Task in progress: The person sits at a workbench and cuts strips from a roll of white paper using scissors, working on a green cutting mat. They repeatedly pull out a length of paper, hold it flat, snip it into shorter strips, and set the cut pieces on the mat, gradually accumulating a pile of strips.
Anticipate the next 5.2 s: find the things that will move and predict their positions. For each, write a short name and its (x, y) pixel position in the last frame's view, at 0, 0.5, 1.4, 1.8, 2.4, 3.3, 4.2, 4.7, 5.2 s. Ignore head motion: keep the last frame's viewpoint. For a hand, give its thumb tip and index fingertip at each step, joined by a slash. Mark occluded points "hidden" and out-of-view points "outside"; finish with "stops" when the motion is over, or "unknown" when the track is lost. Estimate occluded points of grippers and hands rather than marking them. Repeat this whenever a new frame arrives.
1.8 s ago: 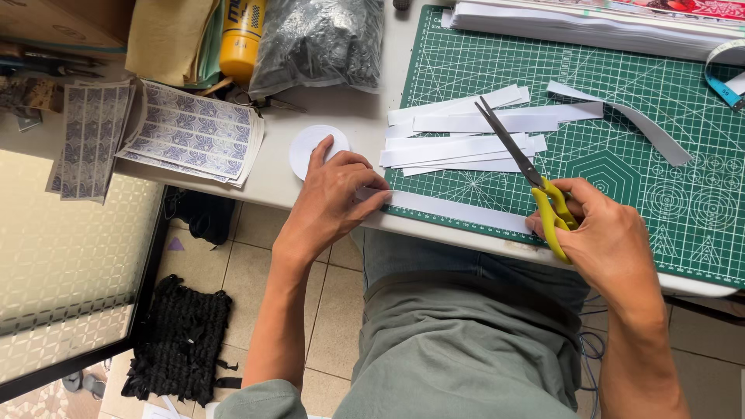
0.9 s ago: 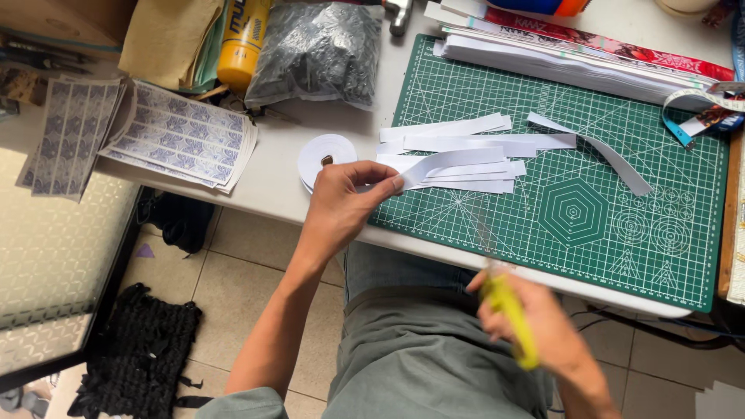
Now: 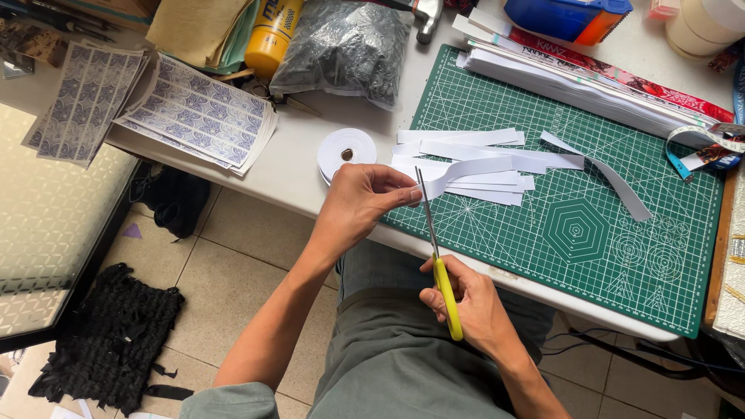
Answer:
yellow-handled scissors: (438, 258) (438, 260) (434, 253) (434, 249) (432, 186) (542, 219) (509, 224) stops
white ribbon roll: (347, 155) (347, 155) (347, 155) (347, 155) (347, 155) (321, 152) stops
left hand: (417, 193)/(416, 188) (416, 194)/(417, 189) (414, 203)/(414, 200) (414, 202)/(415, 198) (407, 222)/(413, 197) (371, 216)/(362, 196) (373, 211)/(364, 202) (374, 210)/(365, 203) (378, 217)/(369, 203)
right hand: (418, 291)/(422, 276) (417, 291)/(423, 281) (416, 289)/(420, 276) (416, 284)/(424, 279) (410, 223)/(428, 192) (514, 250)/(529, 226) (491, 259)/(516, 233) (493, 259)/(519, 233) (495, 256)/(523, 230)

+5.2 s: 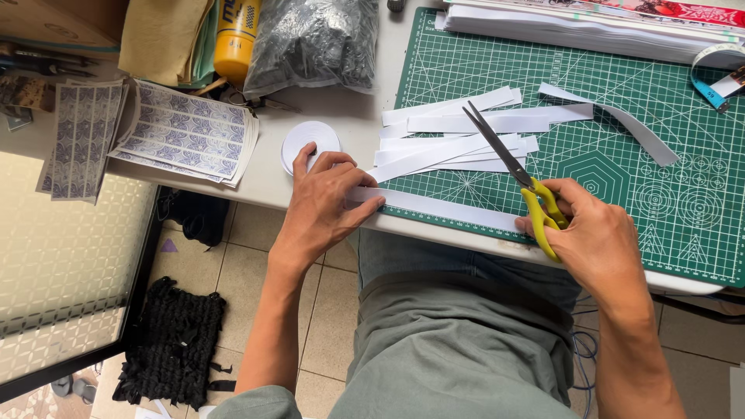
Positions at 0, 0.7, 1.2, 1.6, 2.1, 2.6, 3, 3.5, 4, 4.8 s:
yellow-handled scissors: (527, 184) (557, 209) (438, 230) (435, 226) (434, 226) (435, 228) (435, 230) (472, 200) (435, 194) (450, 196)
white ribbon roll: (311, 149) (322, 161) stops
white cut strip: hidden hidden hidden hidden hidden hidden (450, 142) (450, 78) stops
left hand: (383, 202)/(372, 189) (397, 171)/(391, 167) (414, 175)/(413, 173) (415, 181)/(416, 177) (413, 186)/(417, 184) (410, 185)/(413, 187) (410, 182)/(411, 183) (407, 192)/(409, 187) (407, 216)/(408, 208) (356, 186)/(363, 178)
right hand: (512, 223)/(539, 192) (559, 220)/(523, 224) (429, 267)/(423, 243) (421, 269)/(422, 238) (420, 273)/(419, 240) (421, 274)/(423, 247) (421, 268)/(426, 255) (444, 234)/(445, 213) (421, 225)/(432, 199) (438, 229)/(450, 199)

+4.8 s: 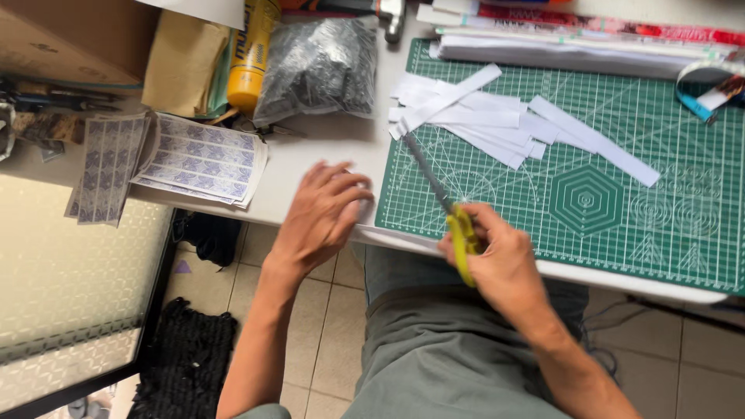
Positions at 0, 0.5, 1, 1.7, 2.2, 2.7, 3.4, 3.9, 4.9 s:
yellow-handled scissors: (452, 212) (536, 193) (525, 201) (532, 199) (531, 196) (530, 247) (438, 247) (437, 248) (468, 202)
white cut strip: hidden hidden hidden hidden hidden hidden (459, 178) (458, 179) (457, 126)
left hand: (361, 204)/(367, 196) (387, 228)/(375, 207) (377, 218)/(370, 208) (384, 216)/(380, 210) (390, 220)/(382, 216) (403, 192)/(394, 192) (414, 203)/(403, 200) (412, 207)/(404, 205) (405, 212)/(402, 207)
right hand: (441, 244)/(452, 215) (519, 231)/(534, 200) (515, 239)/(534, 210) (521, 237)/(543, 205) (521, 237)/(543, 203) (519, 284)/(497, 250) (423, 281)/(426, 263) (421, 284)/(430, 267) (433, 246)/(448, 215)

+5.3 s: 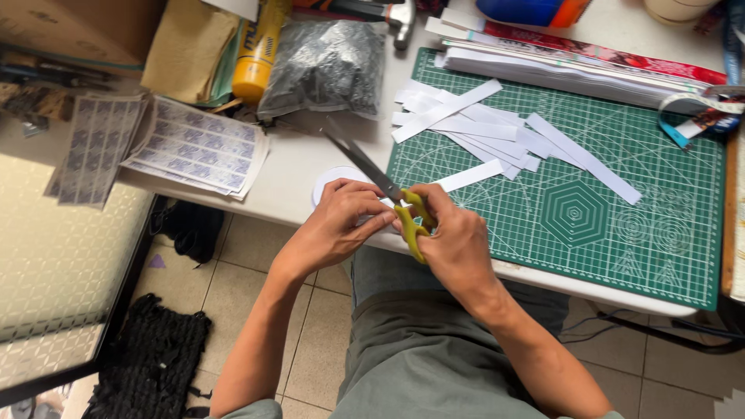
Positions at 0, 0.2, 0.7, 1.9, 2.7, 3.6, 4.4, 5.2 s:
yellow-handled scissors: (398, 200) (412, 214) (426, 205) (516, 213) (518, 211) (515, 212) (511, 210) (443, 269)
white ribbon roll: (338, 186) (338, 186) (362, 199) (336, 159) stops
left hand: (391, 220)/(390, 214) (397, 206)/(412, 206) (364, 188)/(377, 182) (369, 217)/(360, 211) (374, 220)/(364, 208) (378, 218)/(370, 208) (376, 216)/(364, 209) (411, 198)/(413, 199)
right hand: (391, 223)/(410, 193) (403, 236)/(419, 208) (417, 236)/(433, 207) (502, 248)/(524, 221) (506, 246)/(531, 217) (502, 245)/(528, 219) (499, 243)/(523, 216) (435, 308)/(423, 282)

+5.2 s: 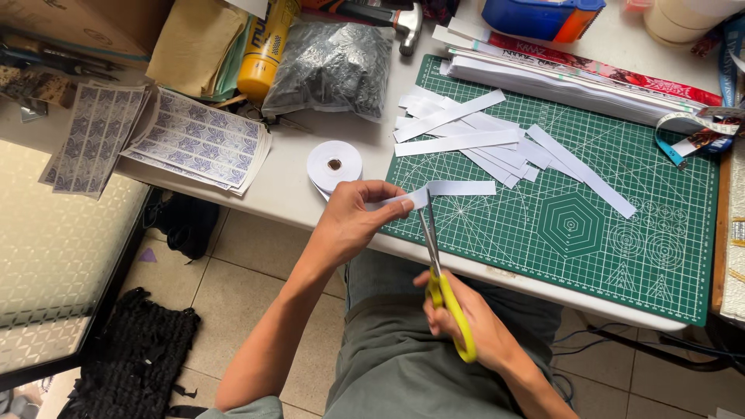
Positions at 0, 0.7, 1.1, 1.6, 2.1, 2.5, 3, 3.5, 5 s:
yellow-handled scissors: (438, 275) (428, 257) (429, 258) (469, 210) (481, 148) (428, 201) (463, 196) (527, 225) (506, 227)
white ribbon roll: (334, 165) (334, 165) (334, 165) (334, 165) (334, 165) (334, 165) (334, 165) (312, 187) (309, 181)
white cut strip: hidden (459, 188) (458, 188) (437, 190) (447, 150) (470, 139) stops
left hand: (409, 202)/(411, 204) (411, 213)/(411, 213) (409, 208)/(409, 210) (401, 206)/(400, 203) (395, 216)/(396, 212) (411, 223)/(404, 214) (407, 230)/(407, 214) (385, 224)/(355, 216) (376, 224)/(370, 218)
right hand: (428, 313)/(418, 287) (413, 296)/(412, 267) (413, 292)/(420, 281) (456, 239)/(474, 212) (477, 169)/(501, 149) (411, 227)/(427, 197) (453, 236)/(464, 206) (511, 257)/(526, 235) (502, 254)/(516, 231)

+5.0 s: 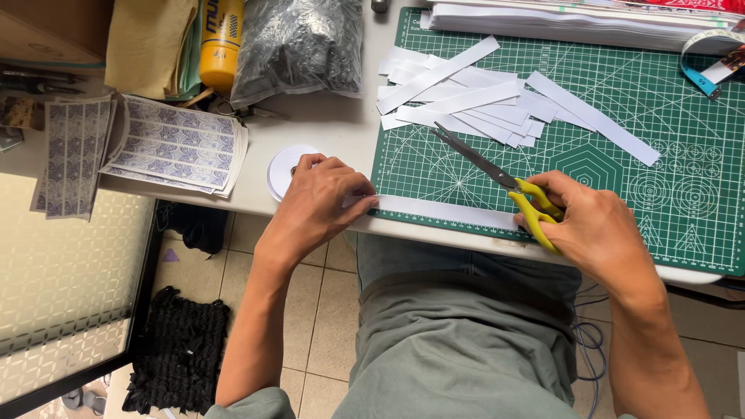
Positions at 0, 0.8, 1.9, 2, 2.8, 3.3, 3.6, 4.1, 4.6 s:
yellow-handled scissors: (516, 187) (492, 243) (435, 225) (435, 224) (433, 174) (487, 169) (536, 173) (528, 186) (523, 187)
white ribbon roll: (293, 172) (310, 167) (310, 167) (310, 167) (310, 167) (310, 167) (332, 159) (317, 162) (317, 161)
left hand: (376, 203)/(369, 197) (395, 166)/(392, 165) (404, 178)/(403, 170) (402, 176)/(401, 169) (407, 226)/(395, 199) (395, 215)/(389, 199) (397, 205)/(388, 197) (380, 202)/(370, 194) (378, 203)/(369, 192)
right hand: (513, 218)/(527, 190) (490, 294)/(471, 260) (419, 260)/(423, 245) (421, 261)/(428, 249) (418, 219)/(426, 186) (476, 215)/(483, 185) (522, 217)/(531, 189) (520, 224)/(536, 195) (518, 221)/(539, 190)

